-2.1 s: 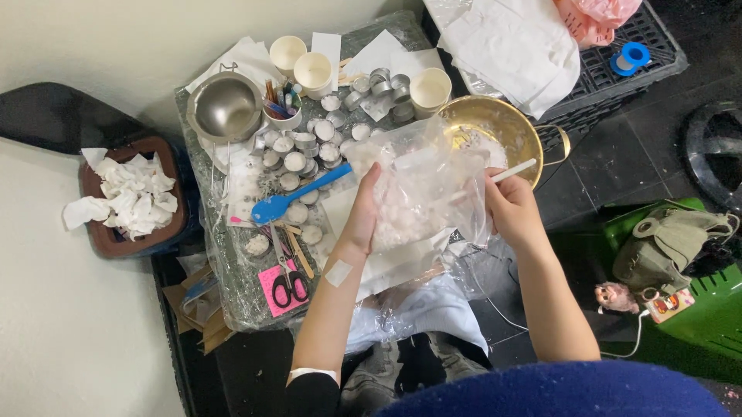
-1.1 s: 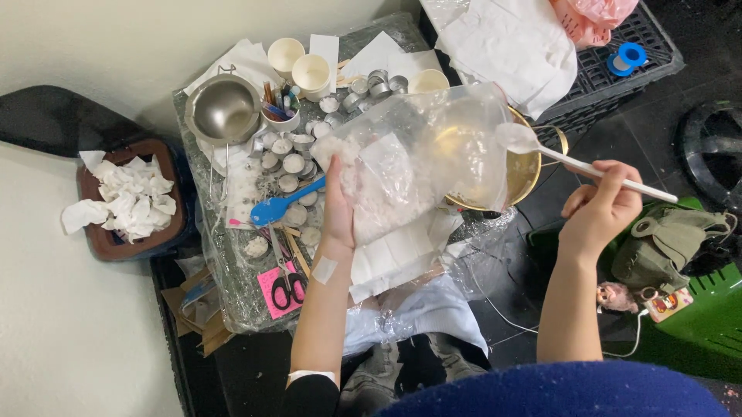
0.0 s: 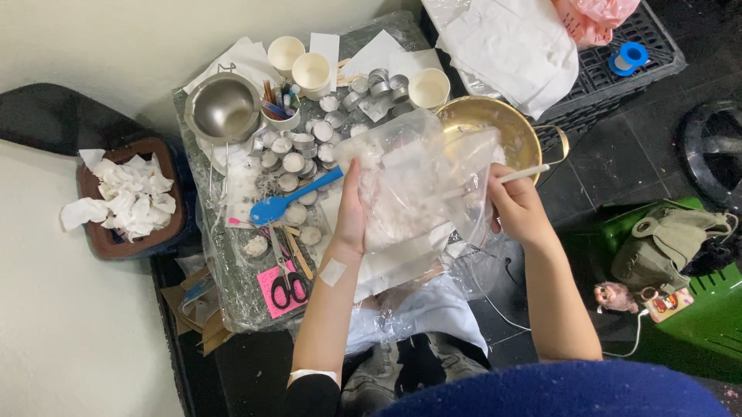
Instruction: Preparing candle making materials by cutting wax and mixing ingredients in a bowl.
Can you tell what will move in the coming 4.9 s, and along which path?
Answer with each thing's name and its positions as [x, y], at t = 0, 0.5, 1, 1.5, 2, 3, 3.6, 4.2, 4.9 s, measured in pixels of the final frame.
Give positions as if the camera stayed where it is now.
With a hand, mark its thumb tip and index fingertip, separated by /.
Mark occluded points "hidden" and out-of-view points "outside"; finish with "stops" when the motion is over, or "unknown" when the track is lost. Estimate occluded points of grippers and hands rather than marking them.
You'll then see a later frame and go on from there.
clear zip bag of wax flakes: [415, 185] [432, 179] [433, 179] [443, 177] [431, 165] [427, 162] [431, 174] [443, 174] [433, 174]
white plastic spoon: [481, 185] [493, 175] [480, 184] [508, 166] [586, 162] [547, 161] [503, 159] [543, 166] [525, 164]
left hand: [354, 162]/[387, 152] [365, 173]/[394, 165] [382, 183]/[403, 169] [379, 182]/[402, 171] [356, 173]/[378, 162] [350, 162]/[371, 148] [361, 165]/[392, 160] [370, 194]/[387, 188] [361, 185]/[383, 167]
right hand: [490, 177]/[475, 184] [506, 164]/[492, 171] [505, 167]/[490, 174] [539, 158]/[521, 159] [624, 164]/[598, 166] [567, 154]/[544, 162] [511, 143]/[495, 150] [551, 164]/[540, 172] [529, 158]/[514, 149]

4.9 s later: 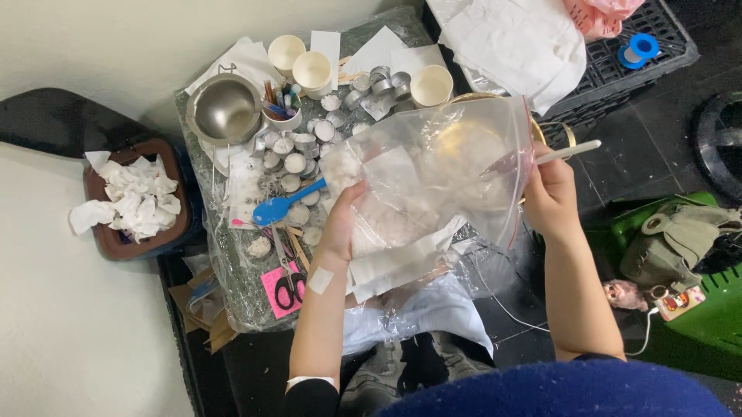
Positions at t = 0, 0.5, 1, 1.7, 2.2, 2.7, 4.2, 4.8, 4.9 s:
clear zip bag of wax flakes: [431, 174] [406, 197] [394, 207] [399, 197] [394, 189] [376, 177] [402, 193] [400, 192] [402, 185]
white plastic spoon: [524, 163] [482, 141] [456, 185] [457, 171] [499, 152] [558, 156] [506, 181] [485, 183] [492, 178]
left hand: [360, 185]/[382, 168] [329, 217]/[364, 198] [361, 236]/[363, 195] [380, 257]/[356, 184] [357, 243]/[353, 197] [342, 223]/[344, 184] [339, 229]/[355, 187] [338, 226]/[356, 183] [336, 222]/[354, 179]
right hand: [528, 158]/[512, 149] [482, 129]/[473, 144] [454, 171]/[442, 180] [474, 152]/[459, 157] [532, 141]/[515, 149] [586, 152]/[581, 152] [533, 174]/[519, 177] [508, 177]/[495, 180] [508, 176]/[494, 180]

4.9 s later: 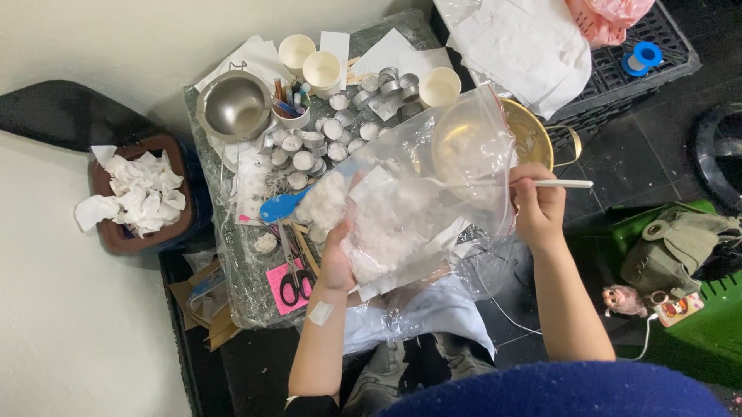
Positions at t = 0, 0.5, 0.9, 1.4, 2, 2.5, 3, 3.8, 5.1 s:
clear zip bag of wax flakes: [412, 188] [411, 203] [404, 194] [390, 185] [349, 186] [347, 186] [326, 188] [214, 220] [373, 31]
white plastic spoon: [501, 183] [446, 203] [497, 169] [584, 157] [557, 167] [566, 168] [577, 192] [308, 240] [293, 224]
left hand: [346, 222]/[364, 180] [359, 205]/[389, 191] [335, 207]/[364, 174] [323, 202]/[352, 183] [281, 212]/[313, 181] [278, 215]/[315, 192] [266, 229]/[298, 199] [177, 299]/[186, 249] [305, 103]/[293, 79]
right hand: [517, 182]/[503, 186] [466, 190]/[454, 193] [525, 158]/[509, 165] [608, 152]/[588, 157] [567, 167]/[560, 165] [573, 173]/[566, 170] [600, 196]/[586, 188] [323, 255]/[316, 241] outside

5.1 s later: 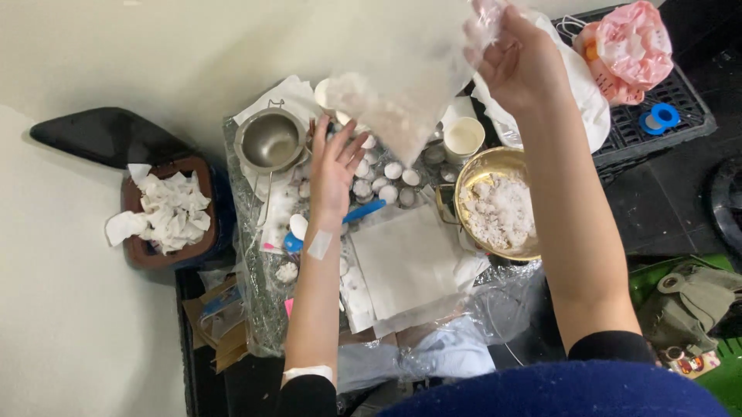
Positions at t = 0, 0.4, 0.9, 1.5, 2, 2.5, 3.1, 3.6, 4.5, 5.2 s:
clear zip bag of wax flakes: [406, 75] [506, 10] [484, 50] stops
blue silicone spatula: [342, 220] [342, 220] [342, 220] [342, 220] [342, 220] [326, 221] [341, 208] [371, 250] [548, 228] [544, 227]
left hand: [335, 135]/[323, 112] [414, 94]/[407, 81] [417, 104]/[416, 95] [431, 180]/[426, 164] [346, 256]/[341, 251] [319, 255]/[311, 256] [308, 262]/[307, 259] [347, 254]/[335, 239] [518, 193]/[514, 165] [529, 189]/[525, 170]
right hand: [513, 9]/[492, 3] [535, 8]/[522, 6] [526, 65]/[520, 59] [559, 82]/[570, 72] [522, 232]/[512, 219] [354, 209]/[344, 201] [379, 208]/[367, 198] [402, 261]/[394, 250] [553, 259]/[530, 248] [548, 261]/[539, 249]

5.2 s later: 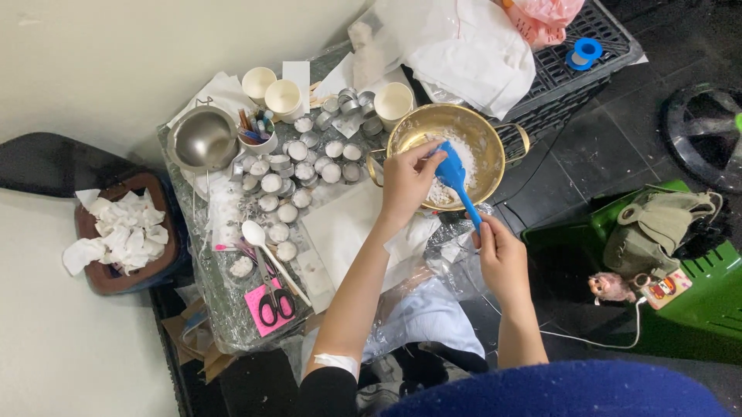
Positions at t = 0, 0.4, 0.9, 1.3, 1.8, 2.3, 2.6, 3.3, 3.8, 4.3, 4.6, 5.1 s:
blue silicone spatula: [461, 193] [469, 190] [476, 187] [478, 185] [479, 185] [478, 190] [478, 190] [478, 192] [478, 196] [478, 192] [485, 185] [485, 178]
left hand: [449, 158]/[443, 139] [437, 155]/[443, 136] [448, 168]/[448, 162] [442, 161]/[452, 161] [440, 157]/[447, 161] [434, 152]/[441, 151] [432, 154]/[440, 156] [441, 151]/[440, 147] [463, 173]/[461, 160] [444, 151]/[453, 142] [440, 159]/[443, 147] [458, 160]/[450, 134]
right hand: [482, 225]/[474, 216] [489, 227]/[486, 210] [486, 221]/[492, 199] [488, 221]/[493, 198] [489, 220]/[494, 196] [490, 223]/[493, 202] [490, 224]/[493, 201] [492, 223]/[495, 200] [490, 222]/[492, 200] [492, 219]/[493, 198] [499, 213]/[505, 198] [500, 204]/[503, 189]

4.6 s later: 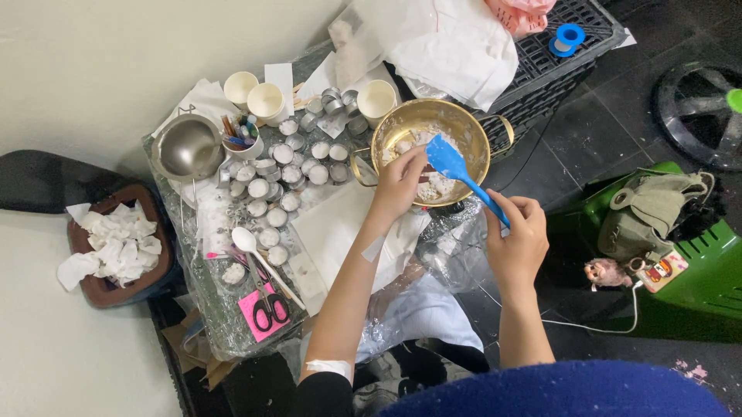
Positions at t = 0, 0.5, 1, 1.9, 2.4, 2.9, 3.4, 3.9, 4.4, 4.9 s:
blue silicone spatula: [470, 182] [468, 175] [470, 176] [468, 181] [467, 185] [477, 178] [476, 179] [471, 182] [490, 188] [502, 184]
left hand: [425, 157]/[428, 144] [442, 157]/[434, 130] [444, 165]/[437, 130] [456, 162]/[441, 145] [432, 152]/[439, 151] [406, 150]/[414, 135] [439, 156]/[434, 125] [432, 155]/[429, 138] [397, 161]/[401, 156] [364, 169]/[351, 149]
right hand: [486, 208]/[491, 193] [487, 199]/[488, 185] [485, 195]/[485, 180] [495, 203]/[487, 188] [489, 202]/[487, 190] [495, 201]/[496, 186] [490, 206]/[488, 192] [485, 209]/[486, 191] [509, 215]/[508, 198] [537, 181]/[526, 189]

